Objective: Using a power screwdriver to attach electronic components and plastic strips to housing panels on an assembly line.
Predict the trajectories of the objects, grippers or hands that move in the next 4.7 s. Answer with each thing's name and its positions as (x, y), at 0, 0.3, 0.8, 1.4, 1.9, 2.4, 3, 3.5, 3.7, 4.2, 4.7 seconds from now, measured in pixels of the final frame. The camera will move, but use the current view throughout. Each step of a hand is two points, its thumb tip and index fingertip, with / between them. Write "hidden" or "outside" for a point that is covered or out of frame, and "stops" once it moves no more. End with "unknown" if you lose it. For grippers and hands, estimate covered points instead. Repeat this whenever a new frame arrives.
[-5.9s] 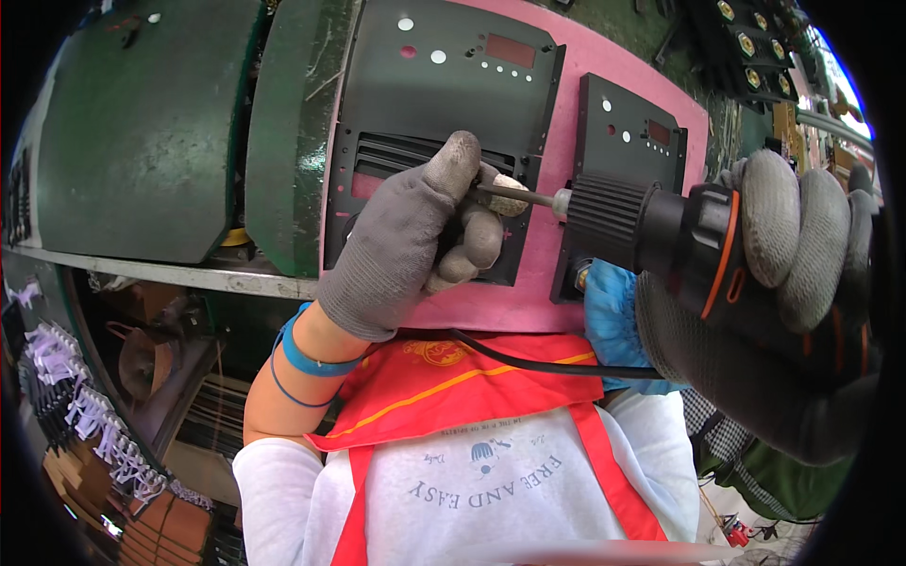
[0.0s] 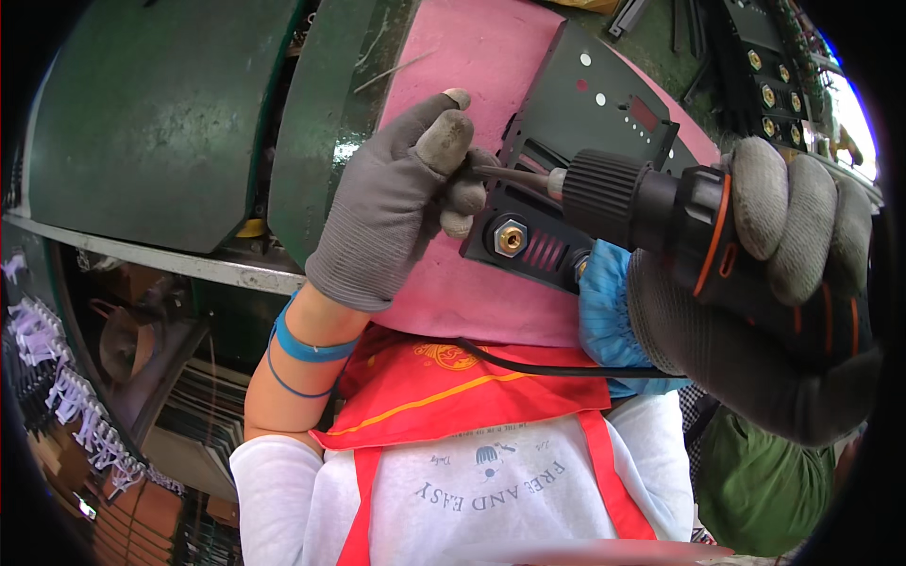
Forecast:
orange and black power screwdriver: (736, 238) (730, 248) (717, 192) (697, 173) (766, 227) (827, 284) (819, 276) (833, 278) (847, 263) (793, 271) (796, 265)
black housing panel with brass sockets: (573, 149) (573, 149) (571, 157) (569, 137) (572, 138) (594, 156) stops
small black screw: hidden hidden hidden hidden hidden hidden hidden hidden (496, 125) (513, 164) (546, 150)
left hand: (452, 114)/(467, 108) (470, 120)/(480, 111) (494, 202)/(493, 140) (496, 199)/(486, 164) (497, 187)/(484, 151) outside outside outside (464, 112)/(500, 90) (486, 138)/(525, 154) (508, 135)/(528, 152)
right hand: (832, 441)/(857, 308) (817, 461)/(832, 320) (829, 323)/(790, 135) (817, 249)/(715, 112) (820, 281)/(753, 170) (822, 285)/(848, 219) (803, 246)/(834, 213) (827, 272)/(843, 208) (858, 290)/(836, 209) unknown

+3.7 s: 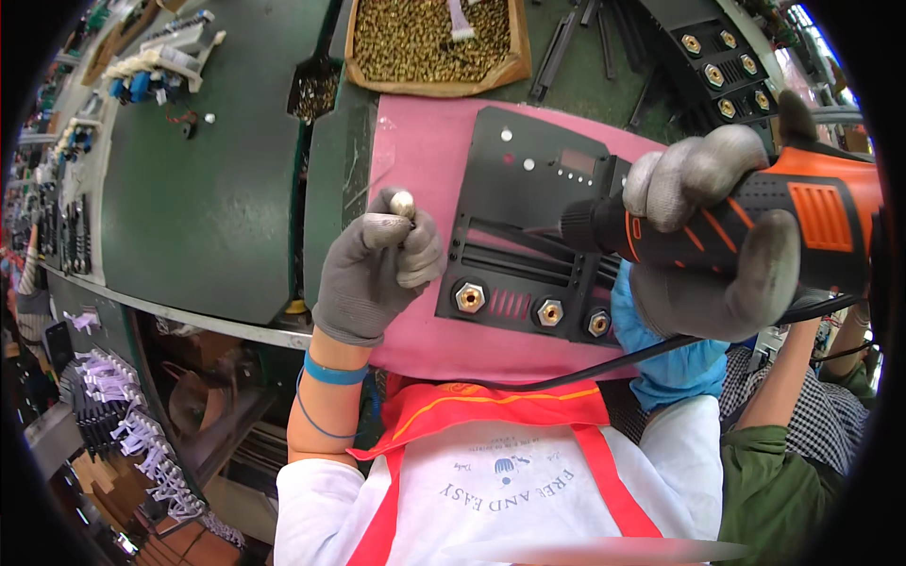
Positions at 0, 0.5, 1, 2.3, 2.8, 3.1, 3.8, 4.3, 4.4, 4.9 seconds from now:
orange and black power screwdriver: (743, 219) (611, 265) (626, 258) (555, 198) (520, 207) (498, 200) (538, 216) (540, 214) (538, 213) (562, 195)
black housing panel with brass sockets: (527, 219) (527, 219) (527, 219) (517, 215) (511, 214) (506, 216) (486, 219) stops
small black screw: (412, 224) (443, 243) (413, 240) (434, 223) hidden hidden hidden hidden hidden hidden
left hand: (391, 220)/(407, 200) (416, 231)/(456, 232) (425, 227)/(458, 230) (468, 260)/(464, 217) (467, 260)/(460, 232) (467, 257)/(462, 226) (414, 212)/(445, 200) (399, 192)/(450, 230) (399, 192)/(451, 233) (407, 193)/(441, 197)
right hand: (777, 242)/(705, 169) (790, 375)/(704, 261) (788, 384)/(715, 262) (646, 266)/(592, 177) (576, 264)/(544, 187) (536, 239)/(511, 172) (649, 322)/(587, 195) (666, 348)/(616, 214) (660, 354)/(615, 221) (700, 301)/(631, 185)

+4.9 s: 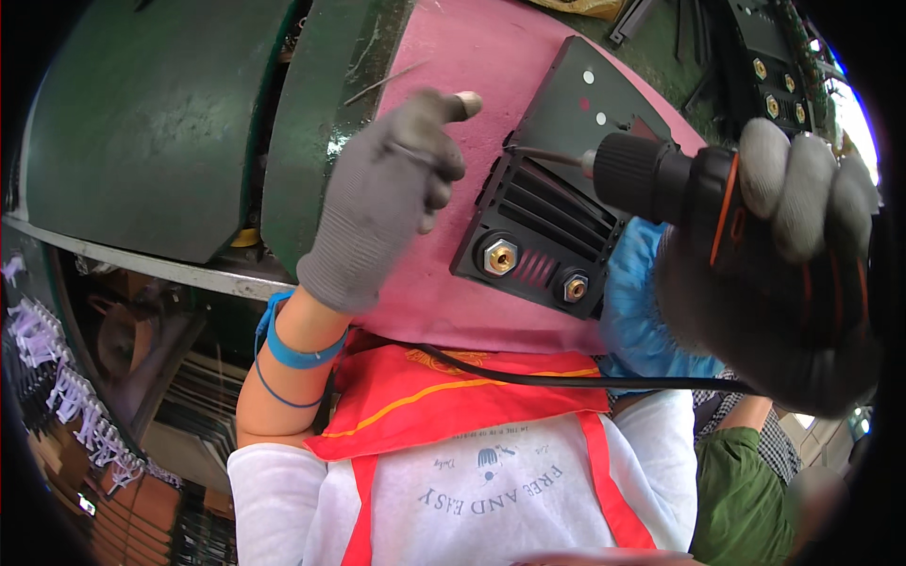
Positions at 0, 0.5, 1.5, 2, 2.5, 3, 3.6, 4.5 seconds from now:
orange and black power screwdriver: (750, 212) (713, 182) (797, 301) (763, 368) (758, 349) (759, 357) (754, 344) (776, 355)
black housing panel with brass sockets: (569, 170) (570, 167) (470, 122) (460, 117) stops
left hand: (470, 101)/(482, 118) (501, 184)/(501, 124) (338, 115)/(321, 73) (650, 239)/(631, 236) (637, 225)/(635, 256) (636, 228)/(635, 260) (595, 275)/(603, 214) (595, 276)/(592, 239)
right hand: (848, 393)/(844, 274) (823, 271)/(749, 86) (839, 373)/(827, 309) (783, 449)/(788, 394) (774, 453)/(786, 389) (765, 462)/(779, 390) (776, 427)/(779, 359) (775, 406)/(778, 332)

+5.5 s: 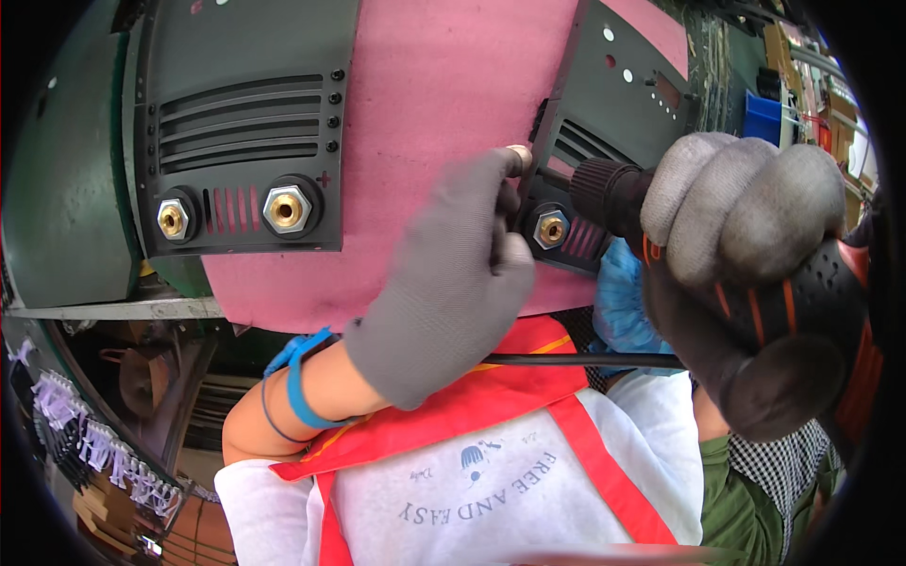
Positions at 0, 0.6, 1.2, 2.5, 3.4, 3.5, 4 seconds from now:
orange and black power screwdriver: (750, 262) (790, 290) (780, 290) (780, 215) (863, 295) (868, 283) (851, 214)
left hand: (505, 222)/(516, 154) (507, 139)/(476, 91) (508, 123)/(480, 99) (531, 188)/(528, 129) (536, 171)/(510, 87) outside unknown
right hand: (784, 421)/(793, 275) (795, 448)/(816, 341) (793, 467)/(822, 372) (843, 345)/(860, 188) (850, 371)/(859, 215) unknown

